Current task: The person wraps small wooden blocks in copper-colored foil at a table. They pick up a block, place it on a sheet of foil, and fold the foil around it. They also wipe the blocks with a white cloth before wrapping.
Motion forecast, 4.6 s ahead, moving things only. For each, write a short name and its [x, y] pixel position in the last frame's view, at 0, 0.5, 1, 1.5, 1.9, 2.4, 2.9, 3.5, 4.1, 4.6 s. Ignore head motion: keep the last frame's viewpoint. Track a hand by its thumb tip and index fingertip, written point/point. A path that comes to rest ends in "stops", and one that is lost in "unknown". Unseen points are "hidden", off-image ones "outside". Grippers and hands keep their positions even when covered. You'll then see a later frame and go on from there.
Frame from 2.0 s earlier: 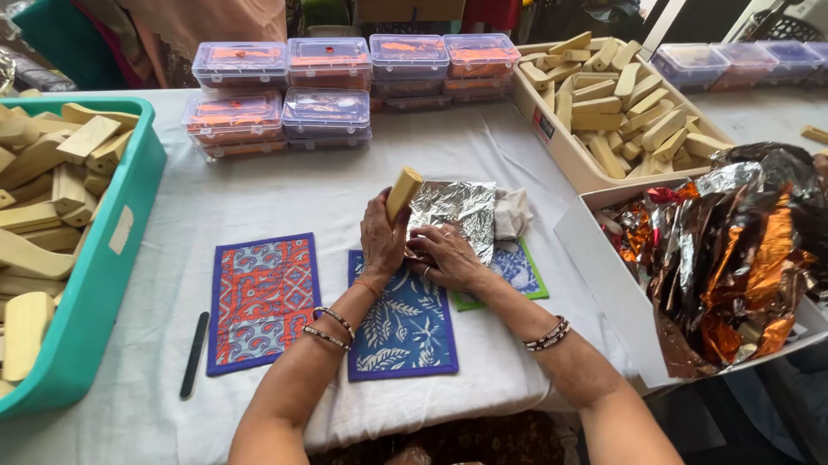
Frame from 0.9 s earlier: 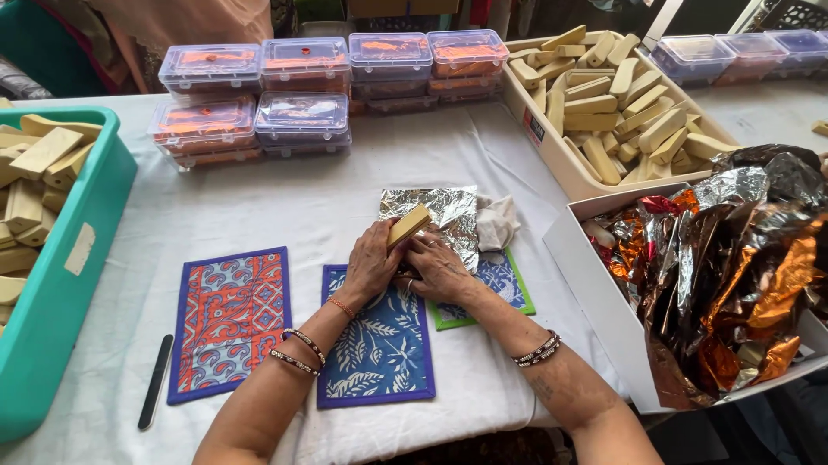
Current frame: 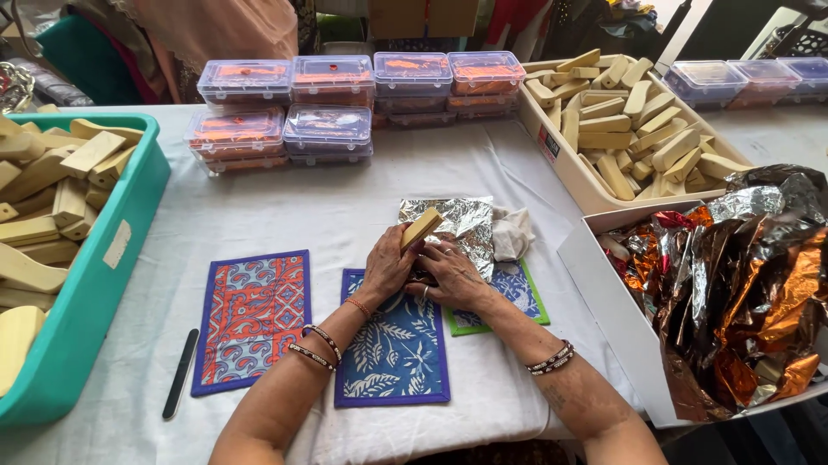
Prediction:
copper and silver foil sheet: [453, 232] [443, 233] [406, 251] [416, 249] [406, 246] [416, 245] [399, 211] [426, 219] [414, 199] [409, 186]
stacked pair of wooden blocks: [419, 229] [407, 215] [424, 231] [436, 246] [428, 253] [455, 223] [484, 198] [446, 230] [457, 209] [472, 206]
left hand: [421, 241]/[409, 224] [409, 228]/[398, 213] [421, 248]/[408, 226] [431, 264]/[424, 237] [427, 268]/[418, 235] [437, 273]/[419, 263] [429, 261]/[428, 256] [422, 267]/[431, 254] [445, 282]/[444, 249] [427, 268]/[410, 224]
right hand: [408, 290]/[412, 256] [427, 266]/[438, 244] [437, 259]/[428, 247] [457, 224]/[465, 201] [429, 268]/[426, 230] [454, 235]/[468, 210] [478, 205]/[498, 189] [443, 242]/[456, 215] [455, 220]/[474, 194] [469, 212]/[485, 198]

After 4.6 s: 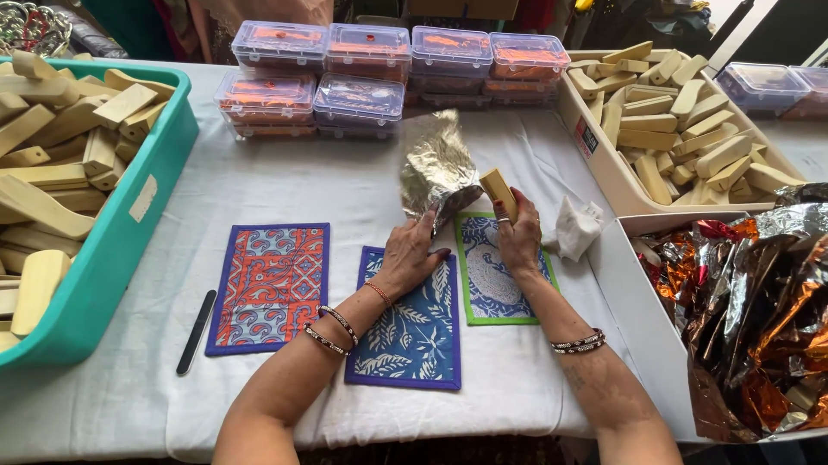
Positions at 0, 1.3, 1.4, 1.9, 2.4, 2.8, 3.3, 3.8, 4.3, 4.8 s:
copper and silver foil sheet: [437, 168] [458, 186] [455, 186] [460, 181] [466, 185] [464, 188] [462, 194] [466, 186] [452, 201] [455, 203]
stacked pair of wooden blocks: [499, 195] [453, 225] [450, 226] [460, 233] [460, 230] [458, 233] [461, 234] [461, 233] hidden hidden
left hand: [446, 253]/[434, 207] [438, 246]/[439, 242] [438, 245]/[440, 235] [432, 250]/[439, 225] [430, 248]/[435, 225] [434, 249]/[437, 224] [435, 249]/[442, 226] [435, 234]/[444, 224] [434, 222]/[437, 221] [439, 242]/[448, 227]
right hand: [496, 201]/[513, 188] [453, 238]/[461, 211] [452, 238]/[458, 213] [479, 212]/[477, 210] [484, 249]/[494, 236] [500, 255]/[496, 246] [486, 228]/[488, 209] [459, 245]/[466, 220] [484, 243]/[468, 224] [479, 238]/[469, 226]

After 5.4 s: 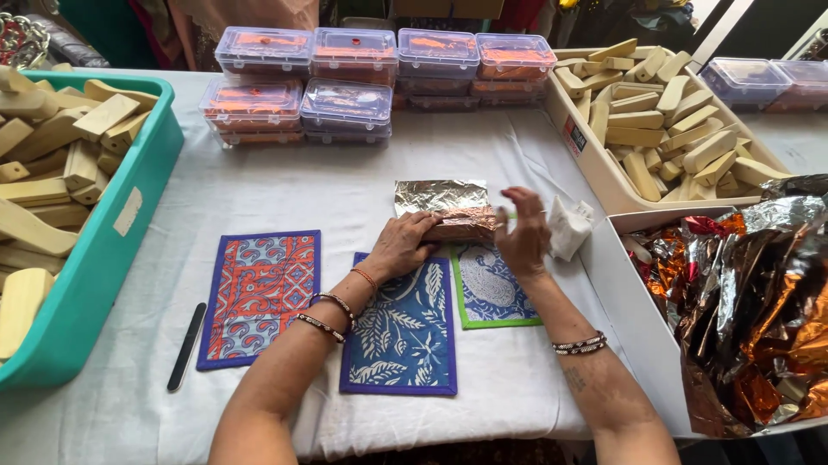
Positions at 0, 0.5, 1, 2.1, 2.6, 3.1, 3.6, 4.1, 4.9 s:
copper and silver foil sheet: [446, 211] [443, 207] [447, 217] [443, 234] [445, 232] [444, 227] [441, 228] [442, 228] [462, 188]
left hand: [435, 248]/[439, 215] [429, 233]/[430, 211] [432, 225]/[425, 223] [431, 225]/[425, 228] [429, 224]/[425, 223] [430, 237]/[427, 211] [433, 237]/[432, 216] [428, 228]/[427, 223] [433, 246]/[430, 240]
right hand: [500, 210]/[504, 194] [455, 234]/[453, 213] [457, 222]/[457, 216] [461, 229]/[465, 224] [465, 224]/[469, 221] [457, 244]/[464, 220] [466, 223]/[465, 216] [455, 246]/[455, 213] [474, 213]/[488, 188]

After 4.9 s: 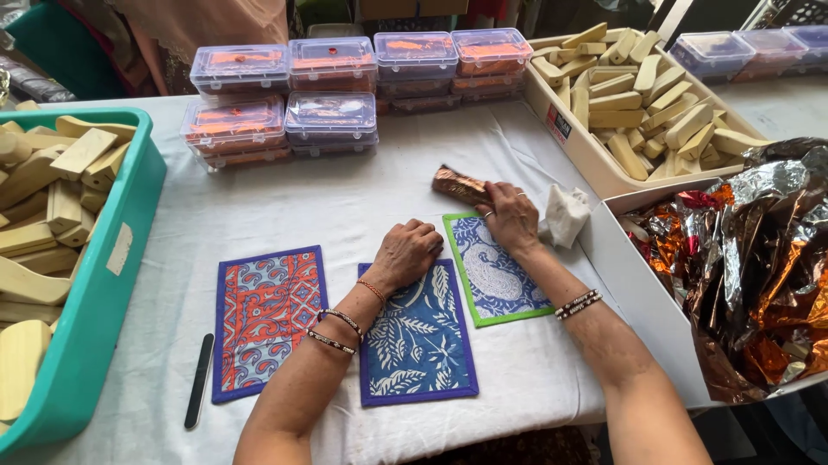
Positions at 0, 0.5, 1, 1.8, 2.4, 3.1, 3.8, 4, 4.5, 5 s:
copper and silver foil sheet: [463, 186] [548, 151] [553, 150] stops
wooden block: hidden hidden hidden hidden hidden hidden hidden [586, 85] [570, 86] [505, 133]
right hand: [476, 209]/[487, 183] [548, 172]/[569, 163] [551, 171]/[567, 161] [552, 153]/[594, 125] [556, 126]/[577, 112] [572, 93]/[594, 92] [568, 102]/[589, 113] [577, 104]/[593, 110] [564, 96]/[579, 93] [510, 137]/[523, 121]

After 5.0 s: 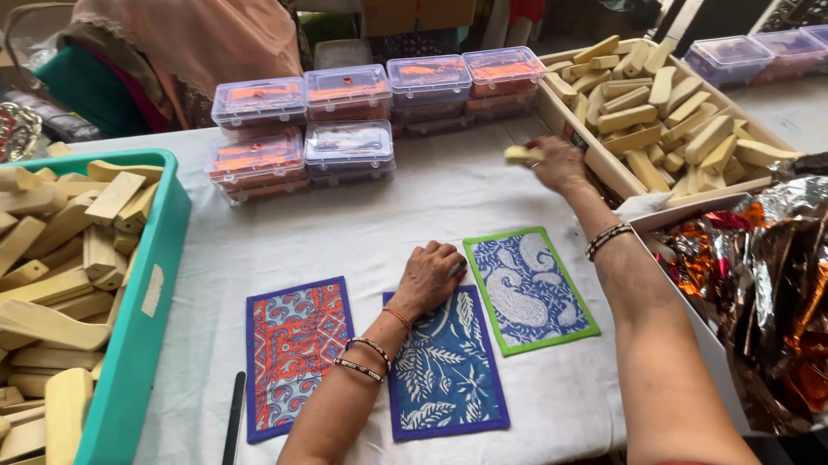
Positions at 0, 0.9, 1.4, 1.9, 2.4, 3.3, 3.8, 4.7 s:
white cloth: [642, 205] [642, 205] [642, 205] [642, 205] [642, 205] [642, 205] [642, 205] [626, 241]
wooden block: [524, 155] [497, 208] [497, 208] [497, 208] [497, 208] [497, 208] [492, 217] [484, 233]
wooden block: hidden hidden hidden hidden [643, 116] [494, 198] [492, 214] [488, 222]
right hand: [528, 157]/[540, 140] [639, 171]/[652, 159] [629, 176]/[653, 174] [663, 167]/[690, 151] [670, 115]/[672, 111] [510, 201]/[507, 189] [518, 219]/[508, 197] [576, 213]/[571, 201]

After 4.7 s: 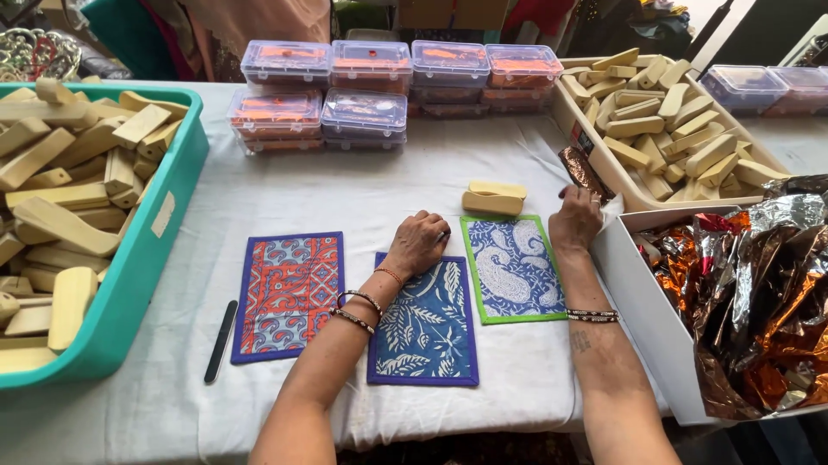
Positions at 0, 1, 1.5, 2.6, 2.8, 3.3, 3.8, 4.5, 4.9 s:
white cloth: [608, 211] [498, 196] [493, 201] [489, 210] [505, 195] [504, 193] [467, 207] [481, 190] [465, 209]
wooden block: [492, 204] [492, 204] [492, 204] [458, 226] [455, 220] [446, 215] [442, 215] [456, 222] [445, 220]
wooden block: [497, 190] [497, 190] [497, 190] [455, 208] [452, 201] [439, 194] stops
left hand: [447, 236]/[444, 234] [452, 233]/[450, 231] [451, 233]/[450, 227] [460, 246]/[444, 203] [450, 239]/[438, 200] [445, 235]/[434, 207] [441, 233]/[429, 210] [446, 235]/[436, 204] [447, 237]/[426, 216]
right hand: [572, 205]/[568, 193] [487, 190]/[479, 172] [486, 215]/[500, 182] [488, 196]/[496, 188] [512, 181]/[517, 166] [500, 195]/[506, 192] [465, 211]/[462, 188] [486, 192]/[483, 179] [465, 210]/[467, 200]

